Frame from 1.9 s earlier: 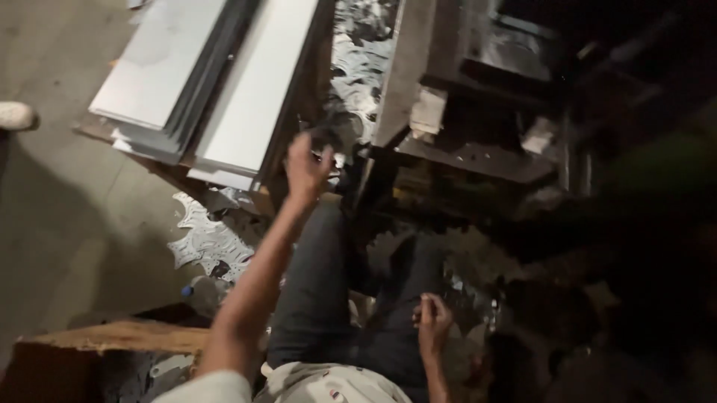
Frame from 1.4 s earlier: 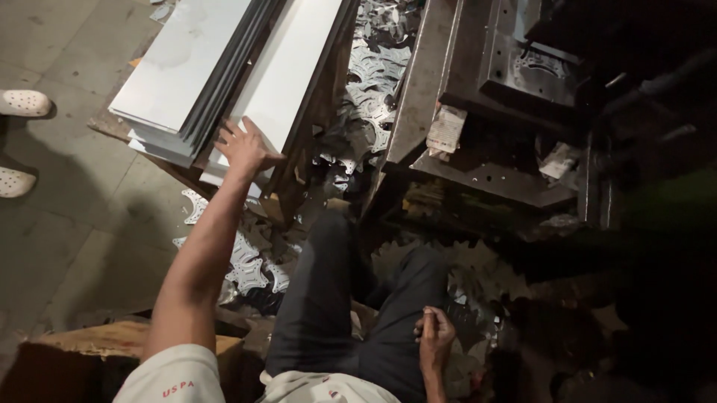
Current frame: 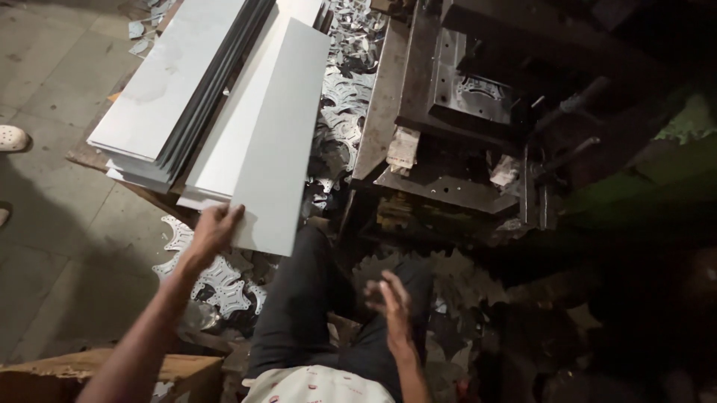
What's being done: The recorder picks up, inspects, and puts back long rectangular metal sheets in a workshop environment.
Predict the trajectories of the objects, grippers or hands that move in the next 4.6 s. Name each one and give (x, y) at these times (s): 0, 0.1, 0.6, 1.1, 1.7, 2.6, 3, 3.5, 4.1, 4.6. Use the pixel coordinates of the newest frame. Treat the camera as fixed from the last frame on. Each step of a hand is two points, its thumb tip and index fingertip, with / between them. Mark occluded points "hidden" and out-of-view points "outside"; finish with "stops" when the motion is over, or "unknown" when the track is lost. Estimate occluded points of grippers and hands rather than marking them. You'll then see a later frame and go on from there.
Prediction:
long rectangular metal sheet: (280, 134) (287, 146) (305, 185) (381, 240) (452, 264) (430, 311) (429, 309) (445, 306) (495, 299) (524, 270)
left hand: (242, 210)/(244, 226) (252, 221)/(261, 228) (316, 280)/(328, 287) (336, 226)/(344, 228) (420, 272)/(422, 275) (357, 279)/(357, 278) (360, 282)/(360, 278) (402, 303)/(400, 302) (466, 297)/(463, 283) (462, 228)/(456, 221)
right hand: (385, 284)/(382, 273) (376, 273)/(367, 260) (378, 274)/(366, 264) (465, 355)/(456, 331) outside outside outside outside outside outside

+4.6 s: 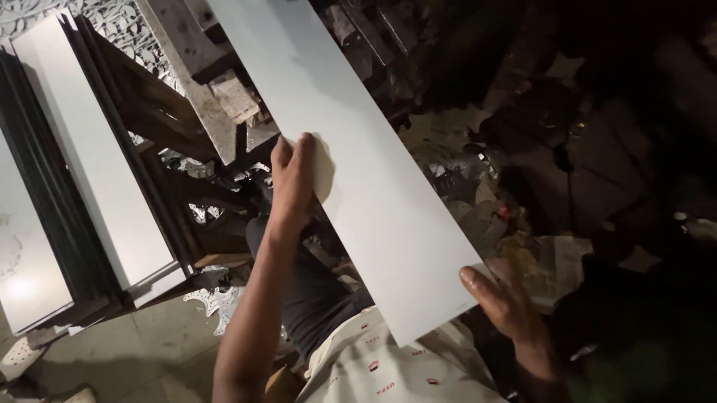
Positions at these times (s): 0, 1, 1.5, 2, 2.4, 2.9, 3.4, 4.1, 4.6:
long rectangular metal sheet: (344, 132) (353, 154) (350, 148) (338, 133) (331, 115) (311, 98) (320, 127) (299, 81) (291, 74)
left hand: (306, 135)/(309, 128) (312, 143)/(316, 140) (311, 144)/(307, 139) (308, 134)/(285, 131) (306, 129)/(301, 129) (305, 119)/(314, 125) (305, 155)/(310, 145) (285, 100)/(287, 100) (288, 109)/(296, 108)
right hand: (467, 286)/(466, 272) (481, 294)/(476, 278) (483, 289)/(480, 277) (433, 207)/(430, 189) (428, 202)/(423, 185) (432, 190)/(427, 184) (425, 193)/(410, 194) (370, 141)/(351, 174) (390, 206)/(376, 215)

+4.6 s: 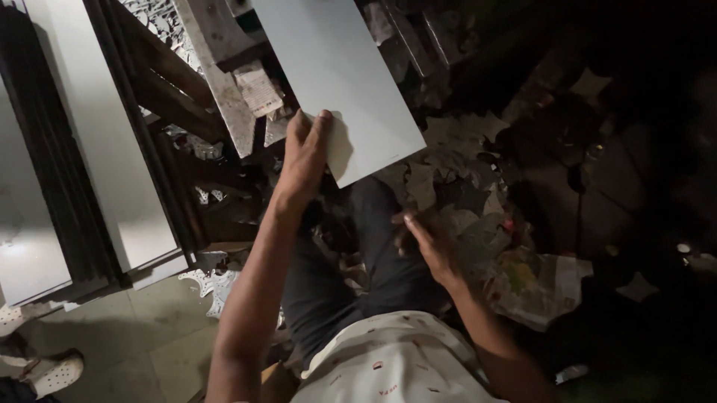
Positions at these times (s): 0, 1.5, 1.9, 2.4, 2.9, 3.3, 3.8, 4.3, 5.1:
long rectangular metal sheet: (333, 76) (310, 23) (311, 29) (309, 37) (282, 4) outside outside (303, 7) hidden
left hand: (326, 112)/(332, 110) (307, 74)/(313, 85) (306, 74)/(317, 85) (306, 91)/(313, 95) (279, 38)/(293, 49) (280, 22)/(294, 38) (282, 24)/(298, 55) (345, 239)/(337, 236) (359, 257)/(357, 252)
right hand: (411, 218)/(395, 224) (388, 241)/(385, 242) (388, 243)/(384, 244) (381, 241)/(377, 241) (382, 241)/(377, 241) (386, 242)/(380, 241) (392, 236)/(386, 239) (386, 234)/(382, 235) (389, 233)/(385, 233)

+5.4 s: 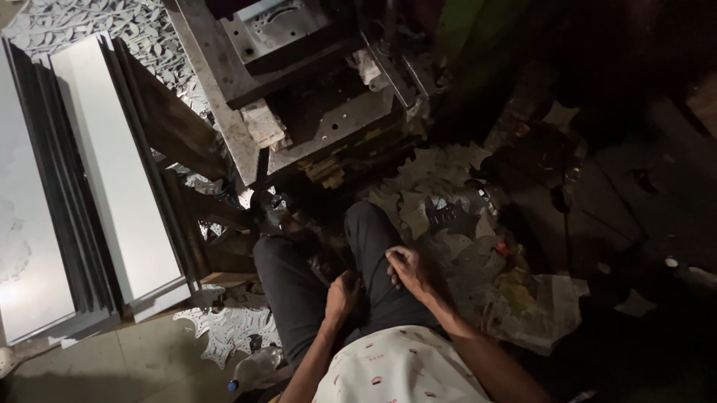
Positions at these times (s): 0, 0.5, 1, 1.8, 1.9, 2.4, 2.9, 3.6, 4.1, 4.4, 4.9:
long rectangular metal sheet: (117, 166) (117, 166) (117, 166) (117, 166) (117, 166) (117, 166) (134, 207) (135, 196) (167, 204) (162, 196) (154, 197)
left hand: (359, 279)/(356, 274) (360, 277)/(356, 276) (314, 255)/(305, 249) (196, 266)/(137, 285) (198, 267)/(138, 284) (194, 277)/(143, 288) (207, 281)/(148, 286) (215, 279)/(151, 290) (227, 298)/(170, 295) (217, 284)/(172, 289) (247, 293)/(192, 302)
right hand: (388, 253)/(384, 255) (392, 254)/(386, 255) (407, 243)/(403, 246) (403, 236)/(398, 242) (403, 239)/(398, 243) (401, 241)/(396, 245) (388, 241)/(384, 243) (264, 270)/(263, 266) (289, 285)/(290, 285) (270, 262)/(272, 261) (234, 265)/(233, 262)

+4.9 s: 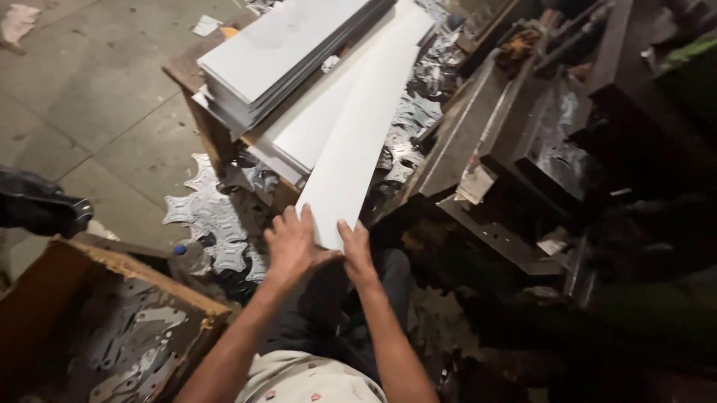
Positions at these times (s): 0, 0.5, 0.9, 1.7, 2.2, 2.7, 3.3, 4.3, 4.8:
long rectangular metal sheet: (364, 123) (389, 211) (428, 279) (557, 372) (562, 340) (566, 340) (569, 344) (572, 348) (556, 324)
left hand: (334, 252)/(300, 204) (347, 220)/(364, 226) (405, 246)/(408, 247) (554, 300)/(544, 296) (536, 259)/(524, 250) (538, 262)/(532, 266) (545, 272)/(534, 272) (532, 296)/(509, 284) (530, 275)/(519, 276)
right hand: (341, 221)/(336, 214) (409, 321)/(399, 307) outside/(451, 395) outside outside outside outside outside (535, 400)/outside

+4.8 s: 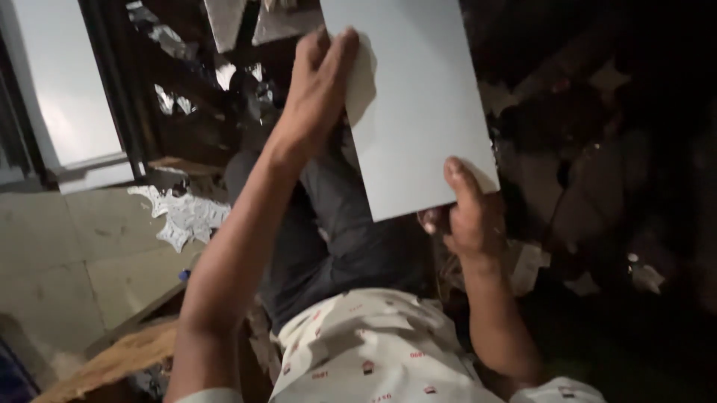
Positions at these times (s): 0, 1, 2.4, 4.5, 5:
long rectangular metal sheet: (403, 62) (408, 30) hidden hidden hidden
left hand: (349, 27)/(360, 34) outside/(355, 9) outside unknown
right hand: (456, 163)/(435, 190) (442, 61)/(415, 64) (425, 10)/(388, 13) (343, 198)/(339, 201) (347, 196)/(342, 200)

